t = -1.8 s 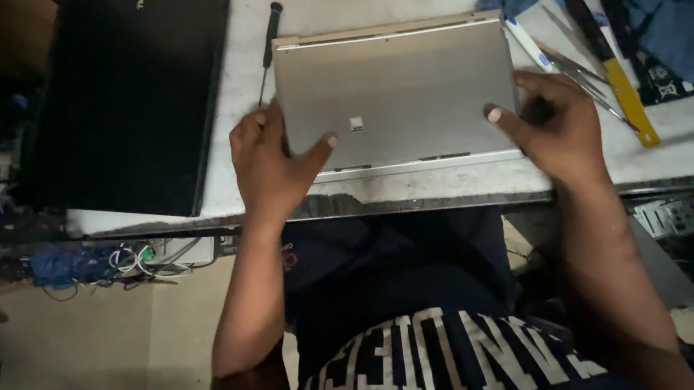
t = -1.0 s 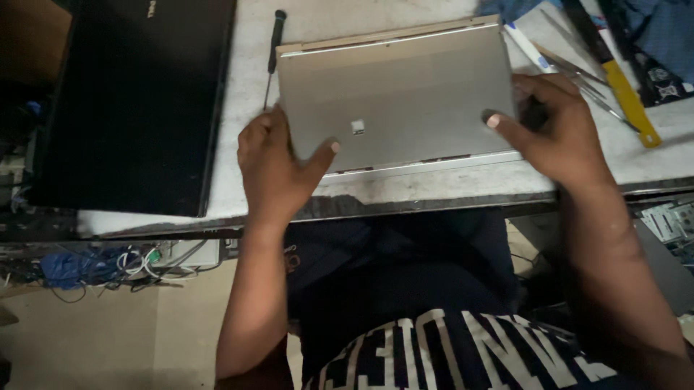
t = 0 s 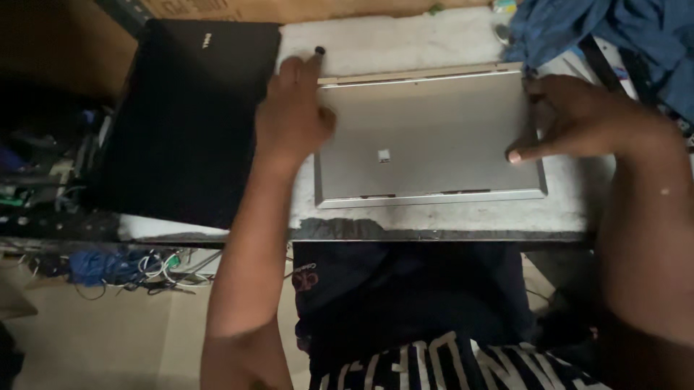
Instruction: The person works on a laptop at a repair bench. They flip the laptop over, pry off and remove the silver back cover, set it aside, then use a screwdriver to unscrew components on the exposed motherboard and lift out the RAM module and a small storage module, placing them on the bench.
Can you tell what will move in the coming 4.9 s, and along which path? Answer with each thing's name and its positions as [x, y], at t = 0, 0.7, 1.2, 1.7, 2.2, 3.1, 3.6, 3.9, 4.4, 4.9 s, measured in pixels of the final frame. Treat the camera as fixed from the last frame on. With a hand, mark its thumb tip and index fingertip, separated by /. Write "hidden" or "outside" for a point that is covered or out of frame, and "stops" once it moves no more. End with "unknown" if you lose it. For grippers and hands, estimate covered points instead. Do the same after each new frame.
left hand: [322, 110]/[316, 63] [324, 94]/[331, 77] [329, 101]/[351, 85] [353, 101]/[369, 86] [356, 99]/[367, 88] [334, 88]/[331, 83] [325, 93]/[326, 80] [323, 93]/[323, 79] [322, 94]/[323, 83] [324, 93]/[320, 85]
right hand: [515, 158]/[537, 92] [509, 114]/[511, 69] [506, 94]/[507, 73] [505, 91]/[502, 76] [503, 90]/[500, 76] [551, 70]/[541, 64] [531, 95]/[535, 86] [525, 103]/[532, 90] [524, 119]/[543, 107] [534, 169]/[554, 176]

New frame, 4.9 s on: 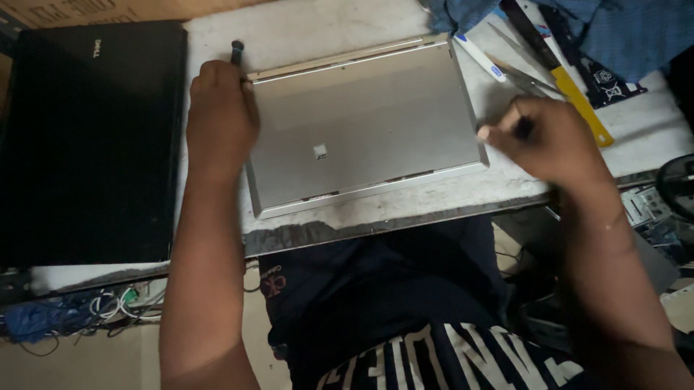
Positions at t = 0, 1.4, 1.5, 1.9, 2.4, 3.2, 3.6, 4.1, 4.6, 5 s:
left hand: [246, 87]/[240, 78] [247, 85]/[243, 69] [245, 85]/[242, 66] [250, 85]/[244, 65] [247, 76]/[242, 66] [233, 72]/[237, 69] [232, 71]/[236, 65] [236, 78]/[232, 73] [246, 78]/[242, 76] [245, 81]/[244, 79]
right hand: [482, 137]/[503, 141] [431, 189]/[451, 176] [413, 193]/[434, 179] [331, 207]/[319, 191] [273, 223]/[254, 207] [279, 225]/[251, 203] [279, 218]/[250, 198] [469, 7]/[474, 17] [458, 43]/[469, 47] [452, 57]/[461, 54]

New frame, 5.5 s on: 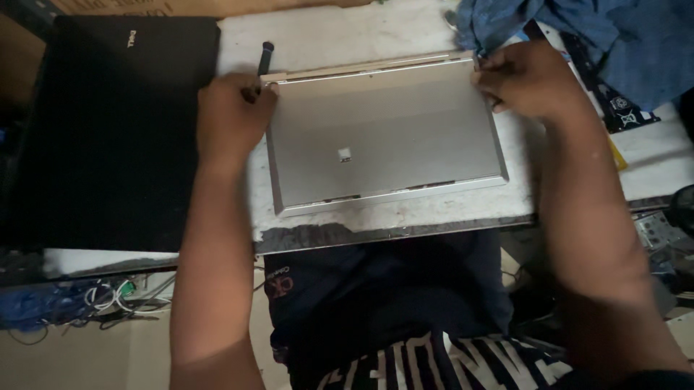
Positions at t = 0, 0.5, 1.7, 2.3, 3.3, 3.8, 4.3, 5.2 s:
silver laptop back cover: [382, 133] [383, 134] [384, 135] [386, 137] [157, 121] [115, 154] [120, 155] [121, 146]
left hand: [272, 90]/[267, 93] [289, 182]/[276, 144] [282, 179]/[275, 143] [286, 185]/[284, 140] [103, 237]/[83, 205] [72, 264]/[48, 258] [81, 260]/[67, 252] [262, 146]/[259, 124]
right hand: [475, 78]/[480, 78] [478, 162]/[490, 117] [487, 187]/[503, 135] [511, 149]/[523, 120] [523, 130]/[518, 119] [509, 139]/[506, 124] [510, 140]/[510, 125] [515, 139]/[516, 135]

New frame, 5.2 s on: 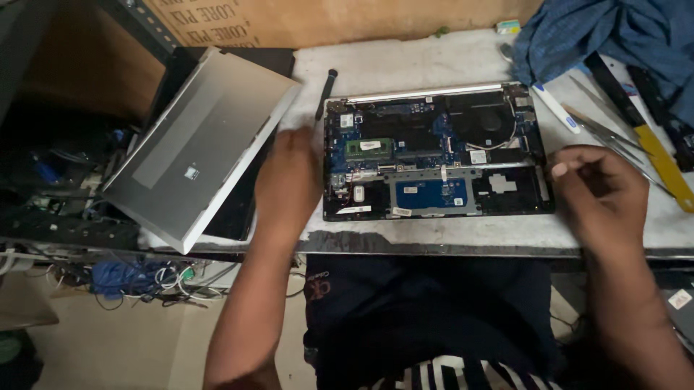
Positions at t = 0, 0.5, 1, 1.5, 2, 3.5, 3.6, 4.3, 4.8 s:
dark-handled screwdriver: [321, 106] [318, 106] [405, 87] [454, 100] [530, 76] [537, 86] [535, 90] [589, 101] [566, 111]
left hand: [311, 156]/[311, 138] [307, 129]/[305, 131] [362, 119]/[362, 113] [416, 135]/[413, 127] [389, 121]/[389, 116] [394, 127]/[391, 124] stops
right hand: [559, 169]/[560, 165] [555, 167]/[556, 165] [543, 126]/[545, 112] [461, 107]/[470, 65] [561, 49]/[610, 10] [551, 52]/[592, 14] [553, 53]/[593, 14] [616, 86]/[673, 38] [585, 98]/[630, 61]

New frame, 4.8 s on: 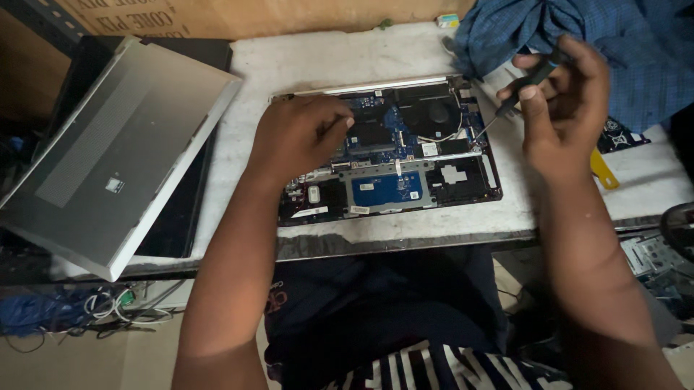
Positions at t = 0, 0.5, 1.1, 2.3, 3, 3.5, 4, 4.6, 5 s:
dark-handled screwdriver: [512, 100] [509, 100] [502, 109] [494, 110] [499, 108] stops
right hand: [528, 87]/[565, 51] [525, 87]/[559, 52] [499, 103]/[540, 69] [501, 93]/[526, 61] [494, 95]/[541, 52] [491, 99]/[532, 53] [501, 95]/[535, 49] [506, 97]/[537, 48] [505, 97]/[540, 44]

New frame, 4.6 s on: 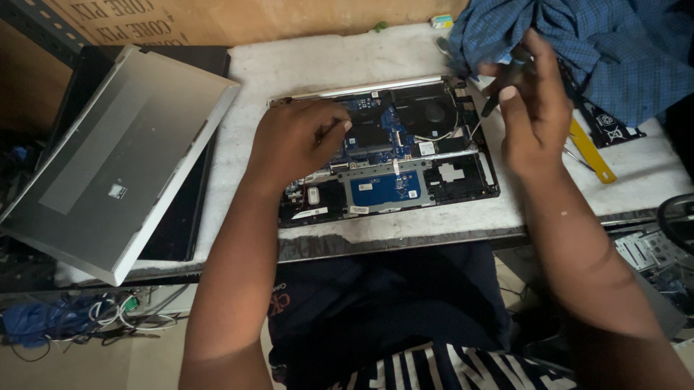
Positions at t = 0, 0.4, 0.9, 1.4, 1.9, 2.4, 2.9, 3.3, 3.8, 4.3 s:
dark-handled screwdriver: [492, 102] [493, 100] [495, 100] [493, 99] [498, 99] [495, 97] [496, 96] [513, 87] [480, 74] [426, 83]
tiny screw: hidden hidden hidden hidden hidden hidden hidden [470, 126] [420, 115] [373, 128]
left hand: [345, 128]/[342, 125] [345, 127]/[342, 124] [344, 127]/[342, 123] [345, 126]/[341, 124] [344, 125]/[340, 124] [344, 127]/[340, 124] [344, 126]/[340, 123] [345, 127]/[341, 124] [361, 133]/[358, 117] [370, 143]/[365, 125]
right hand: [501, 91]/[529, 42] [500, 91]/[532, 38] [502, 88]/[531, 36] [490, 92]/[533, 53] [510, 82]/[545, 50] [504, 82]/[538, 45] [503, 85]/[537, 45] [525, 79]/[581, 44] [502, 74]/[559, 33] [438, 70]/[490, 37]

